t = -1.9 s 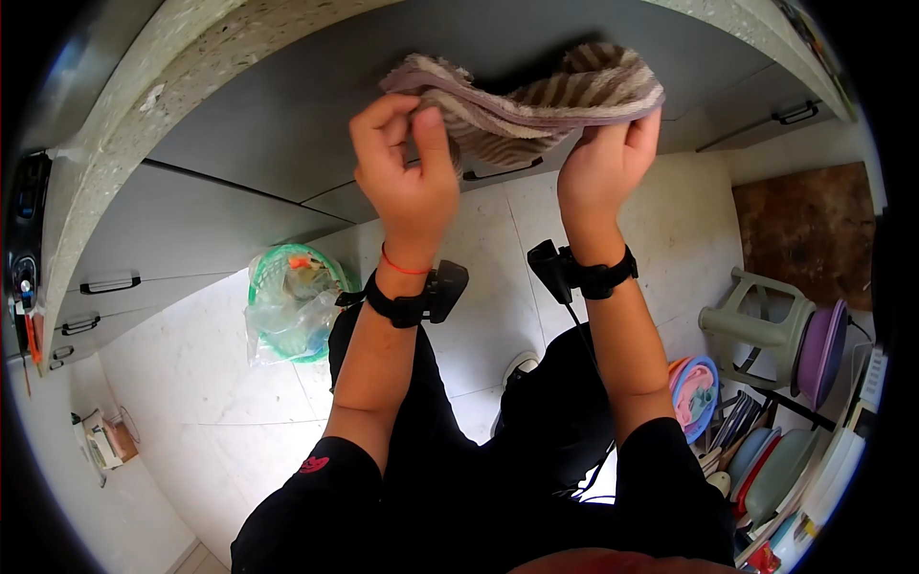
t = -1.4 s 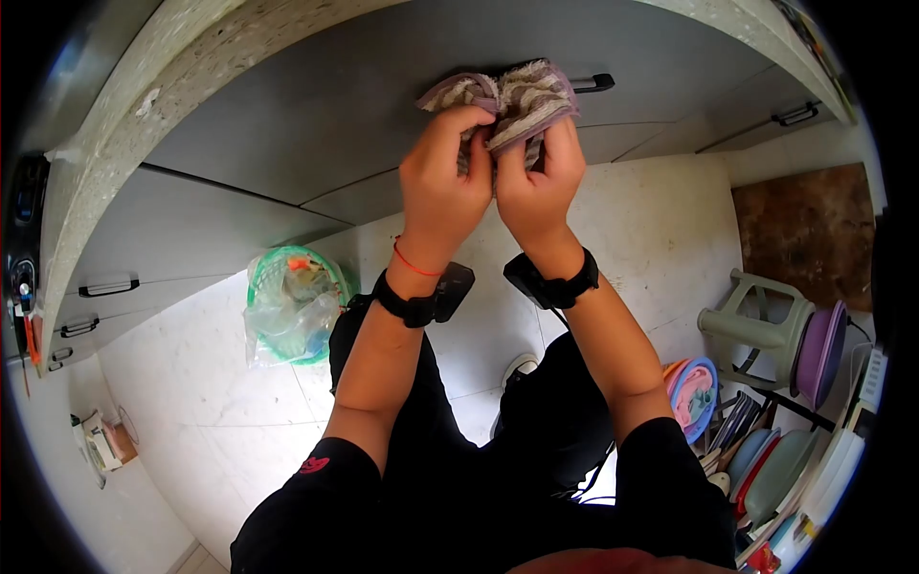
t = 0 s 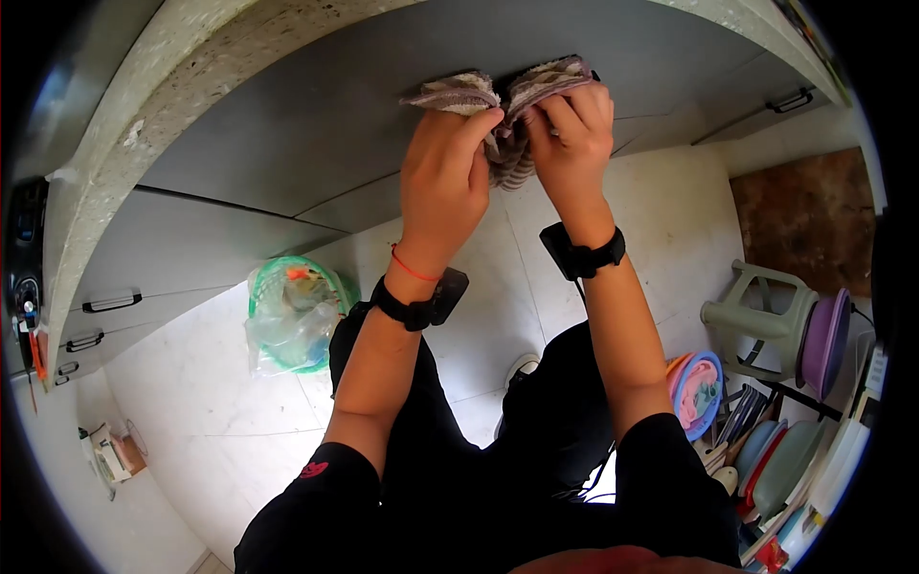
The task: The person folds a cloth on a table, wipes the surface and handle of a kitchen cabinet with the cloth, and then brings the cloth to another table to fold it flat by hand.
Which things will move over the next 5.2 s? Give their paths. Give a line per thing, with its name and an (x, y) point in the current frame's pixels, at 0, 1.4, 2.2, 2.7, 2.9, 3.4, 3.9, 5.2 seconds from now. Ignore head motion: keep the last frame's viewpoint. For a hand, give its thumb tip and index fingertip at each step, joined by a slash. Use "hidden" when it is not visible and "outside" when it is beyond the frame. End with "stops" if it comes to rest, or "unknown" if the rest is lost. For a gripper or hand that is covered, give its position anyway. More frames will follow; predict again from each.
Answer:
brown striped cloth: (507, 119) (500, 137) (495, 141) (494, 147) (488, 145) (494, 144) (488, 147) (481, 141)
left hand: (477, 141)/(493, 110) (450, 124)/(463, 112) (450, 122)/(461, 110) (450, 125)/(461, 113) (454, 125)/(466, 113) (450, 125)/(460, 116) stops
right hand: (526, 106)/(532, 98) (541, 101)/(552, 106) (533, 102)/(544, 108) (530, 101)/(539, 106) (514, 103)/(526, 108) (540, 102)/(548, 111) (521, 102)/(530, 114) (520, 108)/(525, 112)

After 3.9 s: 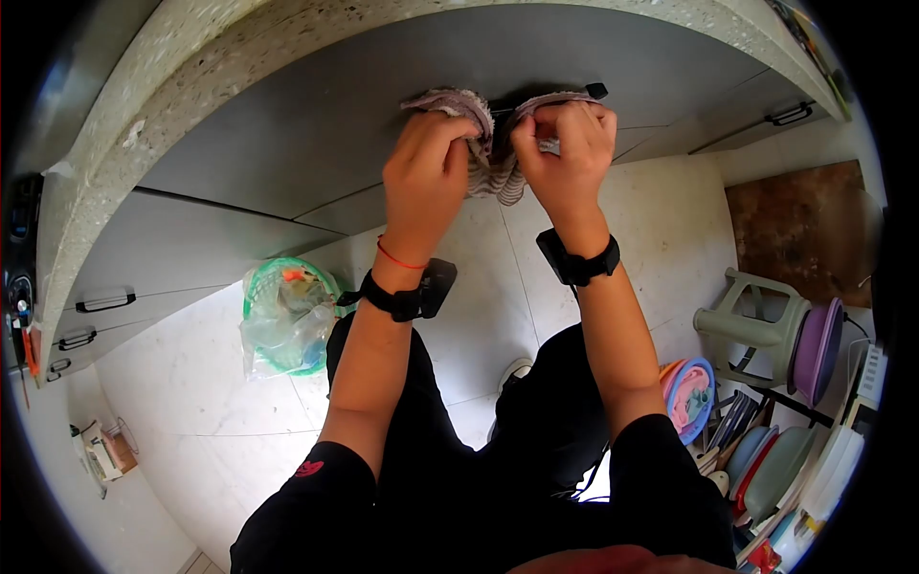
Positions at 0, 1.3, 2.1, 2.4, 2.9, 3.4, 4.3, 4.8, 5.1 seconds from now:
brown striped cloth: (497, 158) (489, 151) (515, 148) stops
right hand: (530, 114)/(539, 125) (529, 119)/(534, 123) (615, 102)/(620, 110) (604, 89)/(610, 92) (588, 88)/(592, 112) (601, 88)/(582, 96) (594, 85)/(582, 110) (610, 84)/(589, 110) (604, 82)/(585, 99)

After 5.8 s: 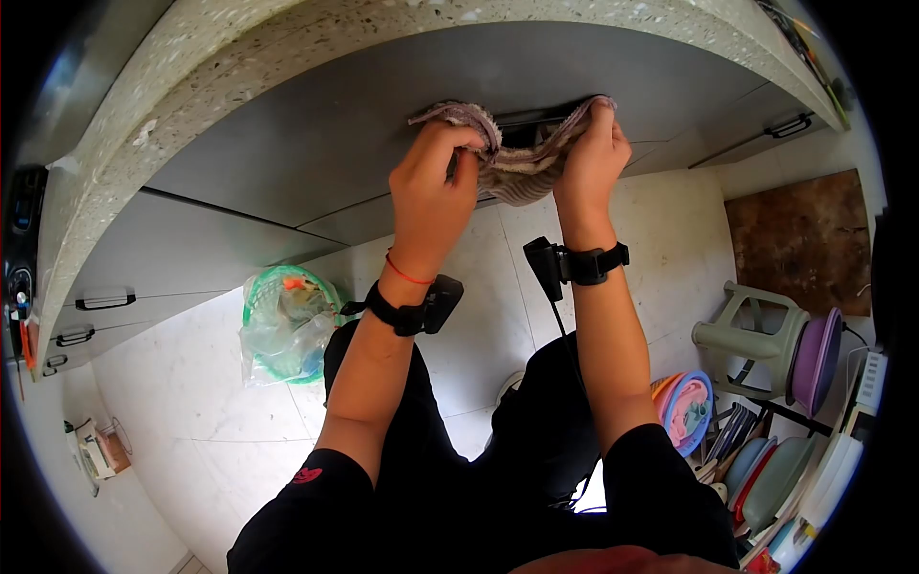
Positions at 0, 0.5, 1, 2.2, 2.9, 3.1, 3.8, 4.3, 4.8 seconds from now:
right hand: (602, 100)/(583, 129) (619, 100)/(584, 99) (616, 97)/(592, 113) (595, 99)/(594, 110) (608, 100)/(592, 139) (601, 99)/(587, 122) (610, 103)/(594, 138) (603, 98)/(590, 119) (611, 101)/(599, 125)

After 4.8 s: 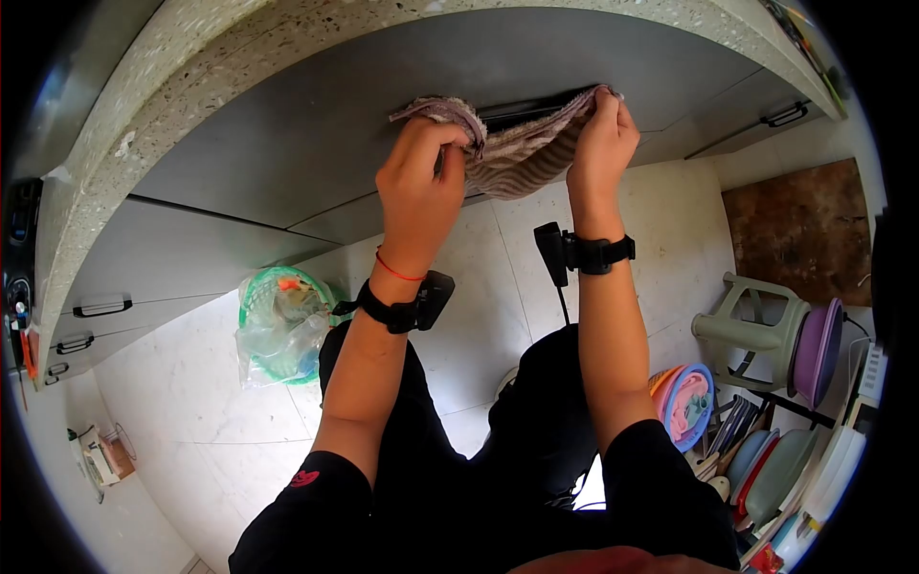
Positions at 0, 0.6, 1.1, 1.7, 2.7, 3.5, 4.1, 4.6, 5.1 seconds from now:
brown striped cloth: (517, 152) (513, 157) (512, 159) (515, 153) (514, 155) (513, 156) (522, 162) (499, 155) (522, 154)
left hand: (454, 140)/(458, 136) (456, 139)/(460, 135) (457, 139)/(460, 135) (456, 138)/(461, 135) (458, 137)/(462, 133) (456, 137)/(462, 134) (473, 143)/(480, 129) stops
right hand: (601, 89)/(590, 115) (584, 89)/(573, 105) (592, 92)/(571, 116) (594, 87)/(595, 102) (582, 89)/(582, 104) (583, 88)/(581, 105) (594, 85)/(585, 122) (525, 98)/(529, 133) (580, 85)/(581, 119)

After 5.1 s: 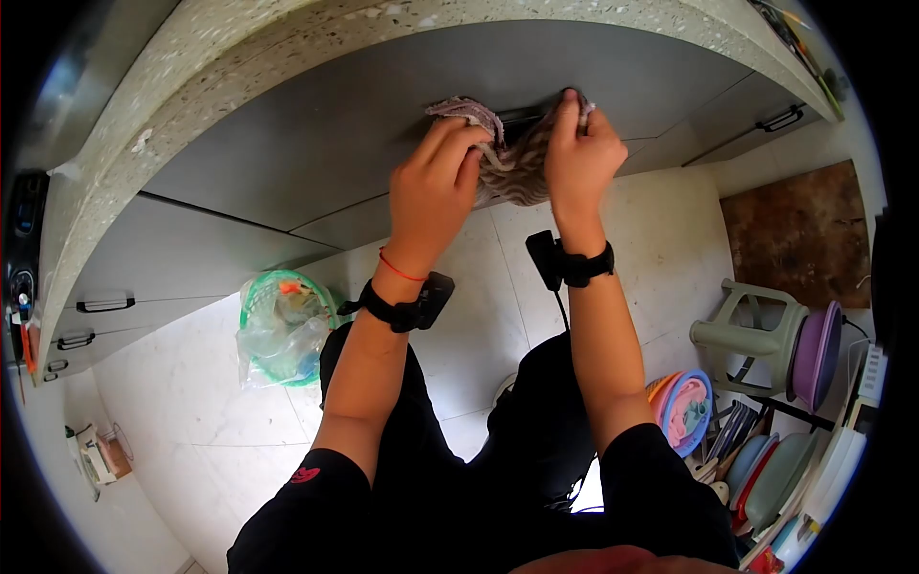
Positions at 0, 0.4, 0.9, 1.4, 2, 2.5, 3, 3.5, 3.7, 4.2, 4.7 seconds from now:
brown striped cloth: (514, 161) (499, 165) (492, 145) (537, 152) (558, 164) (737, 377) hidden hidden hidden hidden hidden
left hand: (473, 150)/(479, 136) (470, 147)/(477, 134) (476, 142)/(478, 135) (473, 138)/(479, 134) (444, 158)/(446, 152) (677, 411)/(709, 368) unknown
right hand: (570, 93)/(572, 126) (540, 100)/(540, 129) (508, 116)/(514, 144) (627, 119)/(614, 136) (649, 172)/(641, 171) (757, 417)/(734, 424) unknown

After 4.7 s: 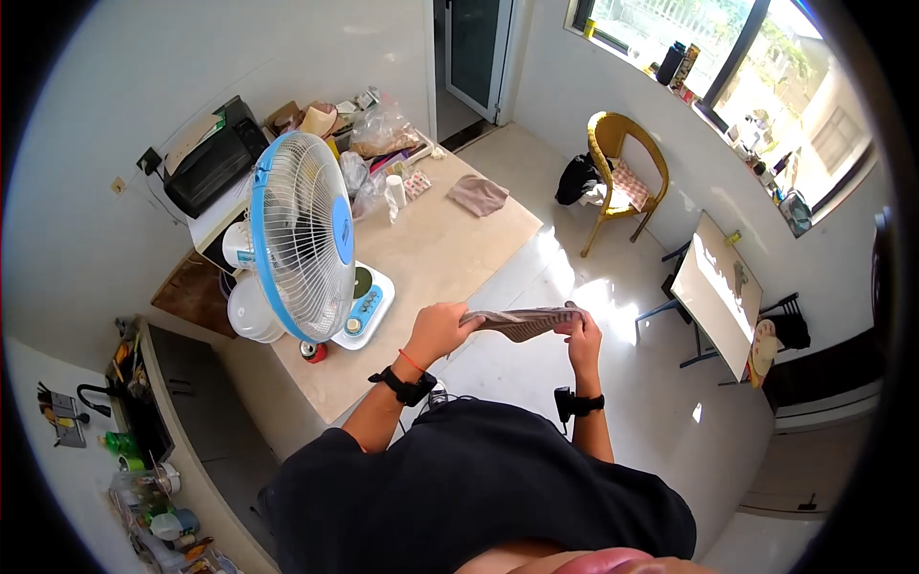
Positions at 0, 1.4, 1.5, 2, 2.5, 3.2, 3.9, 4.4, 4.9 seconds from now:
brown striped cloth: (521, 321) (557, 253) (553, 250) (475, 184) (460, 252) (443, 251) (414, 230) (431, 246) (447, 248)
left hand: (482, 317)/(458, 320) (524, 237)/(511, 235) (516, 235)/(504, 234) (447, 181)/(440, 177) (450, 285)/(442, 285) (454, 264)/(447, 264) (421, 246)/(406, 233) (442, 269)/(430, 252) (454, 264)/(446, 247)
right hand: (576, 313)/(568, 306) (593, 250)/(583, 258) (588, 246)/(580, 253) (516, 185)/(509, 185) (496, 250)/(501, 257) (464, 255)/(462, 246) (442, 238)/(431, 225) (461, 255)/(451, 243) (477, 257)/(474, 248)

